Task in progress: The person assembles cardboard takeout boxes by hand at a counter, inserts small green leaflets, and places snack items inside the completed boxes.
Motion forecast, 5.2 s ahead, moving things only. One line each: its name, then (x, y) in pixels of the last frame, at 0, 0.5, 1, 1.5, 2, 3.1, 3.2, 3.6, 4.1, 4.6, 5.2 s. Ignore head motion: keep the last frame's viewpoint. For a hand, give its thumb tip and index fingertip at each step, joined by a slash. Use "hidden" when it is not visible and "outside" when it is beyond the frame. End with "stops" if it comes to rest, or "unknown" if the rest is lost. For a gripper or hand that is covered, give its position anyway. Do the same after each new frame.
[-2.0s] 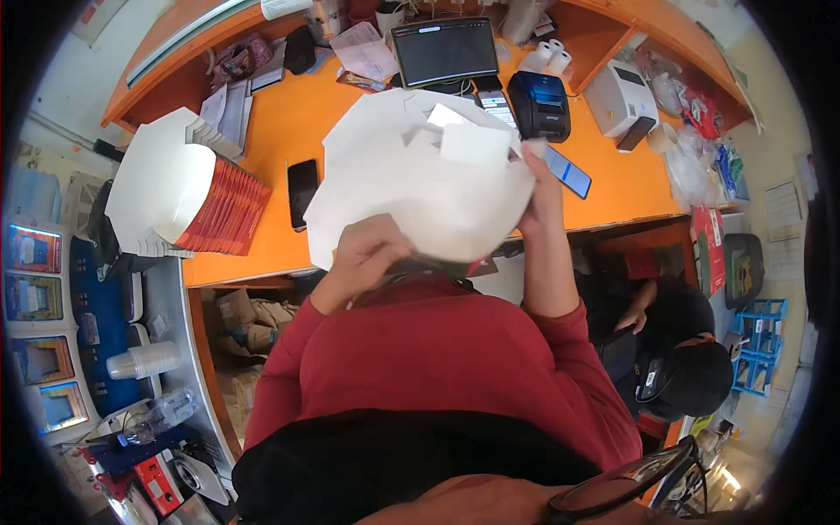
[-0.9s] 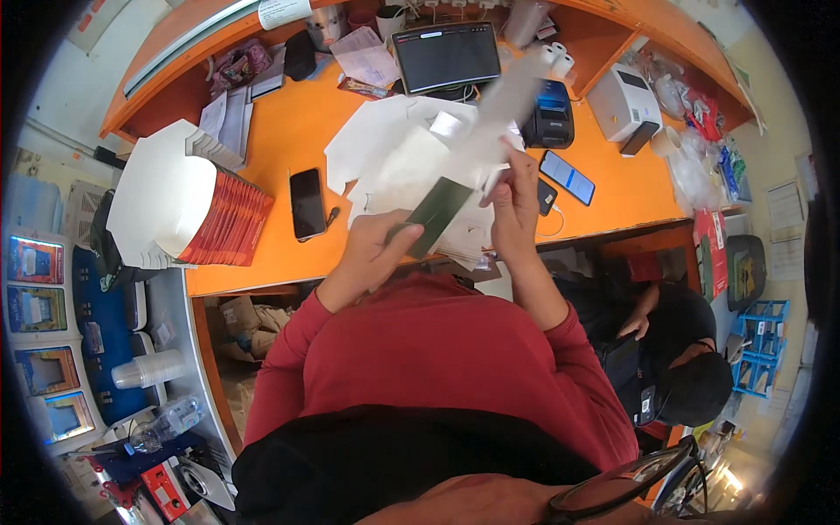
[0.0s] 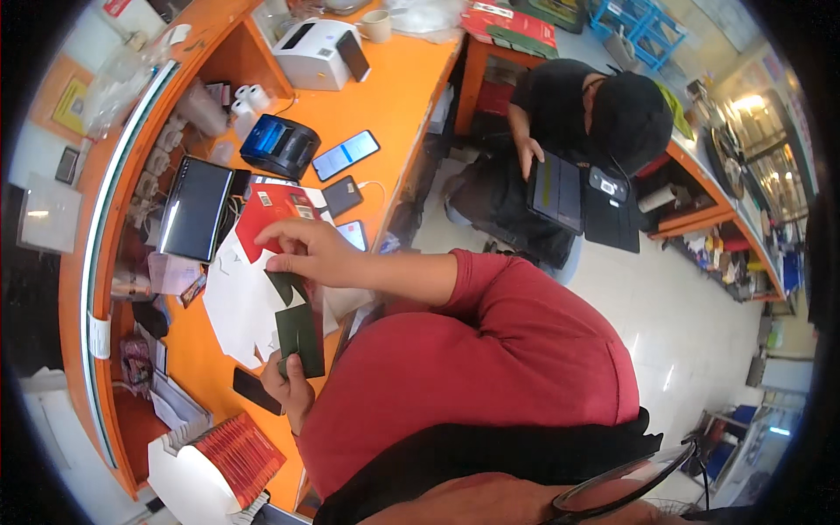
red, green and white cardboard takeout box: (289, 276) (278, 296) (276, 313) (290, 332) (300, 324) (294, 296) (294, 297) (276, 284) (235, 359) (178, 432) (160, 519)
left hand: (290, 353)/(292, 349) (310, 339)/(310, 325) (320, 336)/(308, 320) (239, 361)/(223, 356) (271, 357)/(275, 362) (283, 358)/(263, 334) (297, 358)/(267, 326) (298, 373)/(251, 332) (282, 446)/(211, 412) (241, 476)/(188, 493) (253, 497)/(238, 497)
right hand: (273, 268)/(265, 251) (315, 322)/(315, 312) (315, 319)/(306, 303) (338, 319)/(306, 277) (347, 308)/(331, 274) (332, 286)/(327, 259) (334, 299)/(326, 257) (328, 322)/(318, 251) (306, 387)/(279, 308) (246, 503)/(238, 485) outside/(189, 519)

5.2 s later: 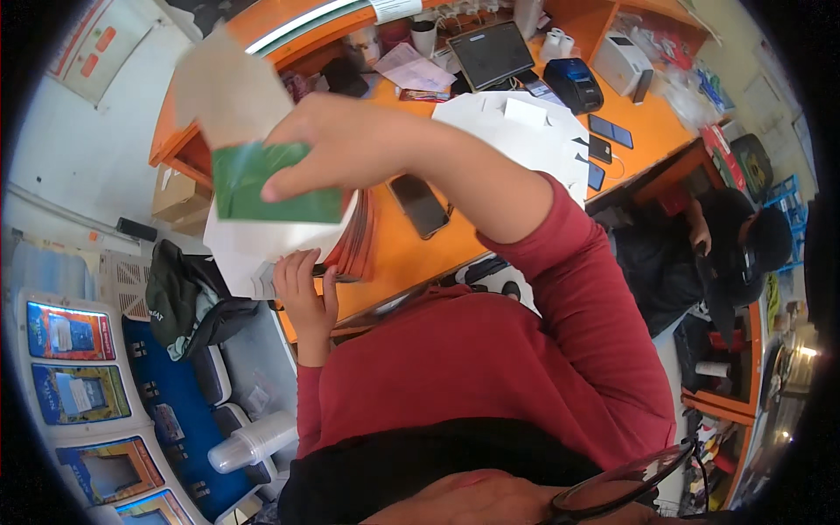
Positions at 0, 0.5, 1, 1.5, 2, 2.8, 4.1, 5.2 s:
red, green and white cardboard takeout box: (249, 131) (287, 185) (293, 195) stops
red, green and white cardboard takeout box: (512, 138) (512, 138) (512, 138) (512, 138) (500, 136) (548, 169) (524, 127) (531, 145)
left hand: (331, 268)/(320, 252) (334, 273)/(320, 270) (329, 272)/(323, 270) (338, 288)/(313, 287) (447, 247)/(444, 229) (553, 171)/(556, 177) (581, 157)/(581, 161) (586, 190)/(572, 168)
right hand: (277, 201)/(281, 183) (311, 264)/(308, 248) (299, 272)/(320, 268) (472, 178)/(467, 155) (522, 163)/(519, 164) (582, 166)/(584, 160) (602, 157)/(597, 131) (578, 164)/(567, 143)

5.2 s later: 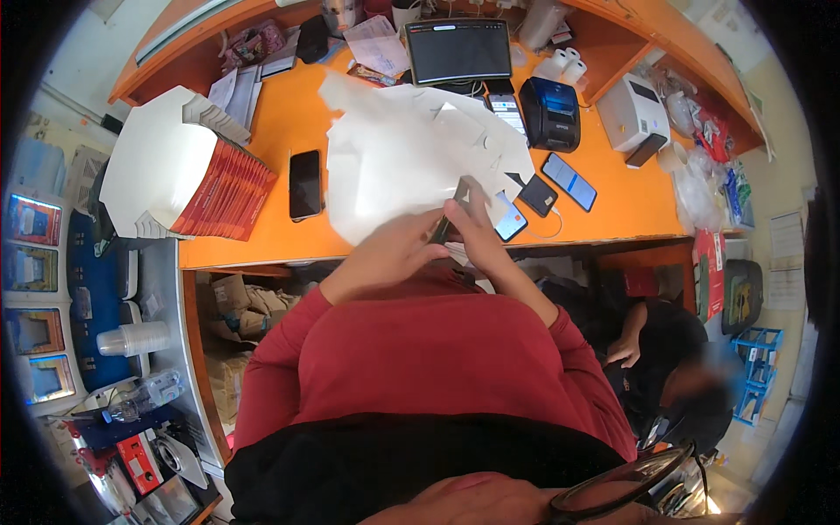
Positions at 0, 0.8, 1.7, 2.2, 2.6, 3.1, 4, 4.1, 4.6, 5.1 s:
red, green and white cardboard takeout box: (400, 164) (363, 237) (131, 144) (164, 149) (172, 161) (159, 164) stops
red, green and white cardboard takeout box: (479, 138) (479, 138) (479, 138) (479, 138) (479, 138) (479, 138) (373, 205) (389, 205) (408, 208) (436, 182)
left hand: (436, 239)/(436, 206) (317, 245)/(311, 251) (180, 230)/(172, 211) (197, 230)/(182, 224) (196, 232)/(185, 228) (200, 247)/(187, 249) (383, 218)/(382, 218) (376, 207)/(383, 212) (397, 229)/(402, 231) (391, 245)/(387, 232)
right hand: (443, 205)/(458, 174) (416, 234)/(424, 209) (144, 197)/(153, 182) (169, 209)/(175, 204) (164, 231)/(180, 225) (377, 194)/(381, 171) (437, 211)/(436, 209) (455, 205)/(455, 197) (460, 169)/(490, 132) (549, 148)/(526, 122)

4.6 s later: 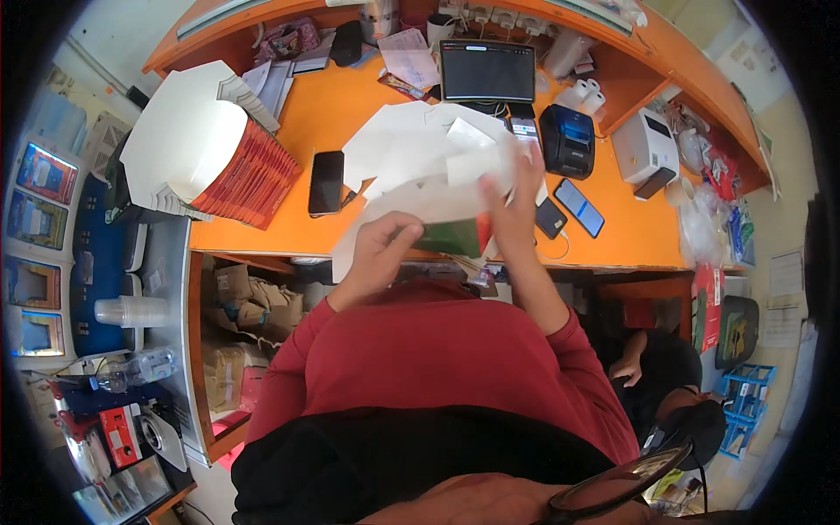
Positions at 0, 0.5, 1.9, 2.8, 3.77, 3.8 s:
red, green and white cardboard takeout box: (433, 210) (451, 187) (440, 189) (414, 192) (410, 220) (412, 219)
left hand: (418, 231)/(421, 233) (412, 244)/(409, 232) (392, 235)/(398, 226) (439, 262)/(445, 230) (355, 246)/(351, 233) (349, 248)/(343, 225)
right hand: (482, 181)/(512, 150) (565, 169)/(545, 144) (473, 203)/(484, 168) (440, 242)/(466, 198) (466, 231)/(465, 211) (469, 222)/(461, 207)

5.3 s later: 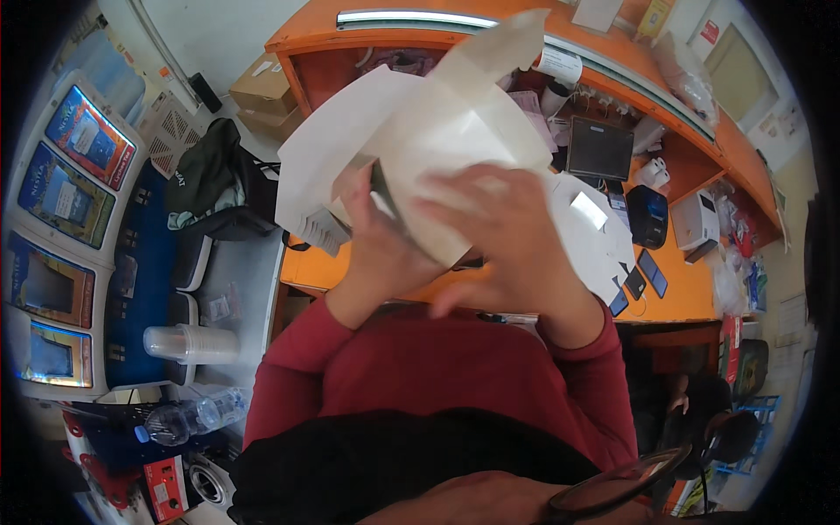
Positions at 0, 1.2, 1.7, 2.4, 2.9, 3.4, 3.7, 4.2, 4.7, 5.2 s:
red, green and white cardboard takeout box: (453, 151) (374, 150) stops
red, green and white cardboard takeout box: (584, 230) (584, 230) (584, 230) (580, 245) (593, 243) (631, 258) (625, 276) (651, 268) (648, 265) (637, 287)
left hand: (463, 241)/(376, 158) (371, 249)/(366, 244) (389, 273)/(376, 265) (539, 308)/(548, 292) (586, 318)/(596, 302) (590, 316)/(600, 295) (578, 307)/(581, 289) (575, 301)/(575, 304) (590, 326)/(594, 325) (524, 162)/(511, 171)
right hand: (436, 283)/(444, 189) (355, 230)/(369, 231) (524, 260)/(531, 233) (565, 281)/(567, 282) (563, 283)/(559, 283) (568, 286)/(573, 271) (589, 310)/(592, 298) (601, 308)/(606, 300) (644, 264)/(633, 255) (714, 329)/(709, 317)

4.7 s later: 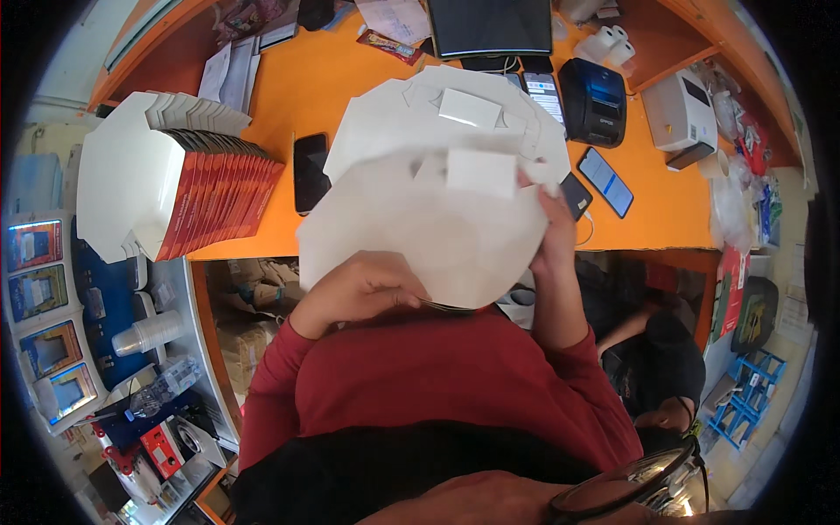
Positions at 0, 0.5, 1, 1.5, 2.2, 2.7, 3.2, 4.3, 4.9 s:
red, green and white cardboard takeout box: (427, 230) (556, 210) (552, 217) (542, 205) (582, 242) (594, 245) (599, 239) (595, 220) (599, 231)
red and yellow Beng-Beng snack bar: (388, 46) (388, 46) (380, 43) (422, 90) (451, 199) (464, 208) (468, 187) (403, 187) (478, 131)
left hand: (411, 295)/(420, 292) (390, 61)/(381, 75) (386, 47)/(384, 50) (422, 119)/(434, 95) (498, 192)/(468, 214) (527, 194)/(467, 242) (528, 166)/(467, 225) (429, 167)/(415, 237) (425, 184)/(443, 93)
right hand: (547, 182)/(542, 162) (681, 302)/(683, 271) (663, 327)/(673, 300) (677, 287)/(679, 243) (695, 342)/(691, 282) (696, 349)/(696, 293) (706, 341)/(702, 283) (714, 316)/(712, 259) (707, 338)/(707, 286)

